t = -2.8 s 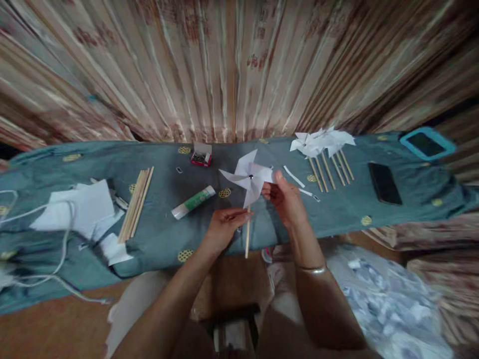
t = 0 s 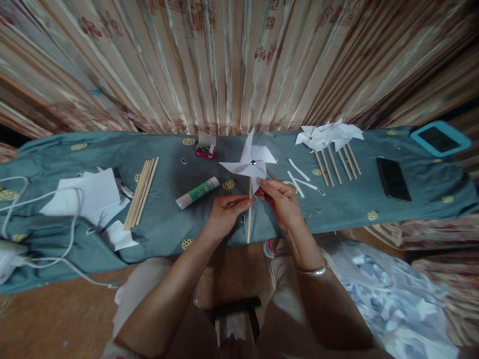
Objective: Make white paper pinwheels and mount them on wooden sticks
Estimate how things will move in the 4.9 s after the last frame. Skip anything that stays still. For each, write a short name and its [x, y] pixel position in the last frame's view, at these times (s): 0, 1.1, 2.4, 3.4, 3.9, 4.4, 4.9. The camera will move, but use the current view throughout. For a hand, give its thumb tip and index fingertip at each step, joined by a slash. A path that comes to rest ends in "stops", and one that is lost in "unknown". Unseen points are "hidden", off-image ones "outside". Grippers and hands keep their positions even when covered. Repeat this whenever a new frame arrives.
white paper pinwheel on a wooden stick: [253, 167] [252, 168] [313, 140] [308, 140] [304, 144] stops
left hand: [261, 201]/[256, 203] [260, 202]/[255, 202] [258, 204]/[257, 202] [256, 208]/[258, 206] [272, 267]/[267, 266] unknown
right hand: [258, 180]/[258, 191] [249, 190]/[250, 195] [315, 160]/[316, 161] [309, 155]/[315, 156] [240, 188]/[238, 193] [228, 188]/[226, 191] [227, 187]/[227, 191]

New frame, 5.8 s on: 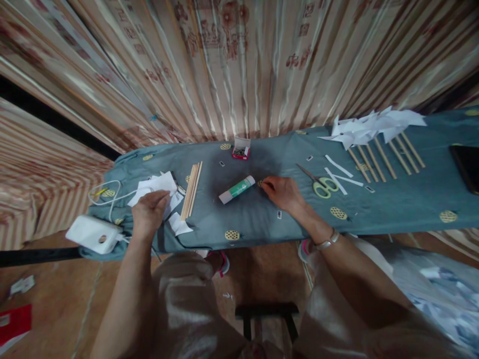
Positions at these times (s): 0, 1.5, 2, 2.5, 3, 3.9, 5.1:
square sheet of white paper: [162, 187] [251, 195] [280, 210] [282, 216] [276, 221] [268, 212] [268, 210]
left hand: [167, 197]/[168, 195] [250, 217]/[254, 216] [281, 231]/[285, 229] [263, 201]/[256, 201] [266, 202]/[264, 202] [260, 220]/[261, 211] [273, 237]/[275, 217]
right hand: [263, 184]/[261, 187] [284, 188]/[279, 188] [297, 221]/[289, 204] [306, 206]/[299, 186] [292, 232]/[280, 227] [280, 211]/[277, 213] [277, 209]/[279, 211]

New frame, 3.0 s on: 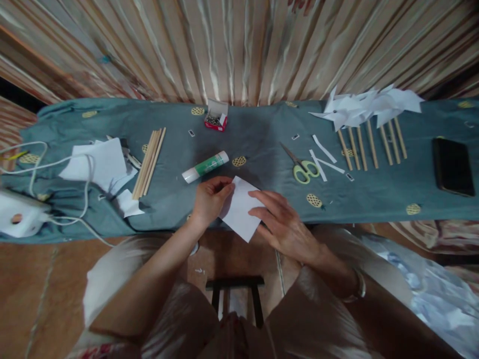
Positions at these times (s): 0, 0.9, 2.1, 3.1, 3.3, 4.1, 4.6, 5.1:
square sheet of white paper: [242, 208] [236, 197] [237, 195] [239, 196] [238, 197] [239, 199] [247, 192] [253, 184]
left hand: [236, 185]/[234, 185] [227, 205]/[230, 195] [240, 223]/[245, 202] [222, 227]/[231, 206] [210, 230]/[219, 210] [229, 207]/[228, 182] unknown
right hand: [260, 220]/[247, 215] [250, 196]/[248, 199] [249, 193]/[250, 196] [260, 201]/[261, 188] [266, 202]/[265, 190] [249, 203]/[251, 202] [254, 195]/[254, 200] [266, 190]/[255, 190]

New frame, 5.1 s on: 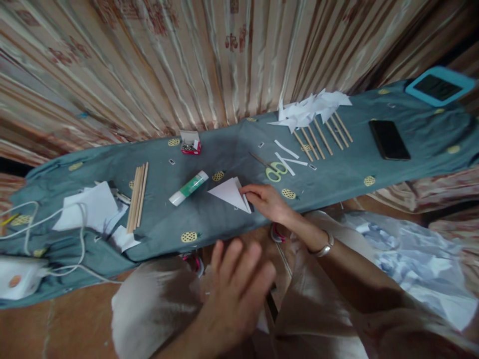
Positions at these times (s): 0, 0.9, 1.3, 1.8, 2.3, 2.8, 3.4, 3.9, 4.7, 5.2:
square sheet of white paper: [231, 193] [233, 199] [231, 208] [226, 208] [226, 207] [225, 206] [225, 205] [224, 205] [226, 207] [222, 209]
right hand: [245, 196]/[236, 198] [253, 200]/[240, 195] [249, 211]/[242, 213] [238, 203]/[238, 204] [233, 201]/[235, 203] [231, 199]/[234, 202] [231, 199]/[234, 202] [229, 201]/[232, 201] [245, 199]/[245, 192] [218, 218]/[213, 196]

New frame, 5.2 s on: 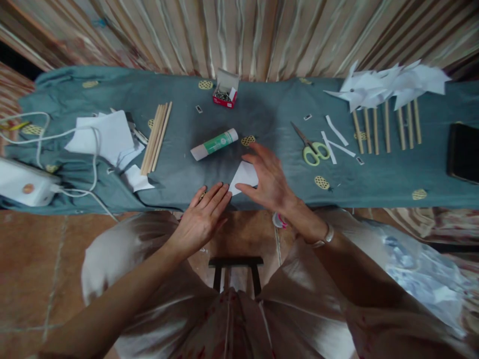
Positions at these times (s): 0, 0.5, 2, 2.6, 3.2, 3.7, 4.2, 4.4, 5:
square sheet of white paper: [244, 177] [242, 178] [243, 178] [243, 179] [242, 181] [243, 181] [245, 152] [237, 148] [235, 148]
left hand: [225, 214]/[232, 195] [225, 213]/[232, 196] [231, 212]/[235, 195] [234, 205]/[234, 185] [219, 214]/[221, 209] [226, 181]/[228, 178] [245, 155]/[245, 162] [238, 148]/[237, 155] [239, 149]/[235, 149]
right hand: [237, 185]/[240, 160] [235, 180]/[230, 165] [239, 170]/[232, 164] [239, 171]/[231, 164] [240, 170]/[232, 162] [251, 175]/[248, 170] [255, 158]/[251, 155] [259, 153]/[254, 152] [257, 154]/[256, 151]

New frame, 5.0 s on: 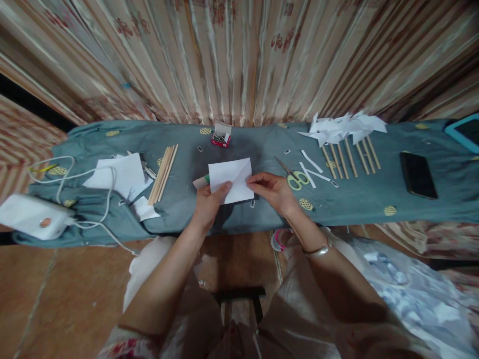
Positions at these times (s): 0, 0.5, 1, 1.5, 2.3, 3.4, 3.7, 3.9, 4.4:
square sheet of white paper: [231, 181] [233, 180] [239, 159] [250, 169] [219, 146] stops
green-handled scissors: [293, 176] [291, 176] [273, 164] [281, 157] [253, 167] [243, 187] stops
left hand: [234, 182]/[231, 181] [236, 182]/[231, 180] [243, 161]/[235, 160] [253, 169]/[246, 168] [219, 145]/[216, 145] stops
right hand: [249, 184]/[249, 182] [297, 180]/[295, 176] [272, 164]/[271, 161] [264, 161]/[269, 156] [246, 168]/[242, 169] [237, 199]/[234, 195] stops

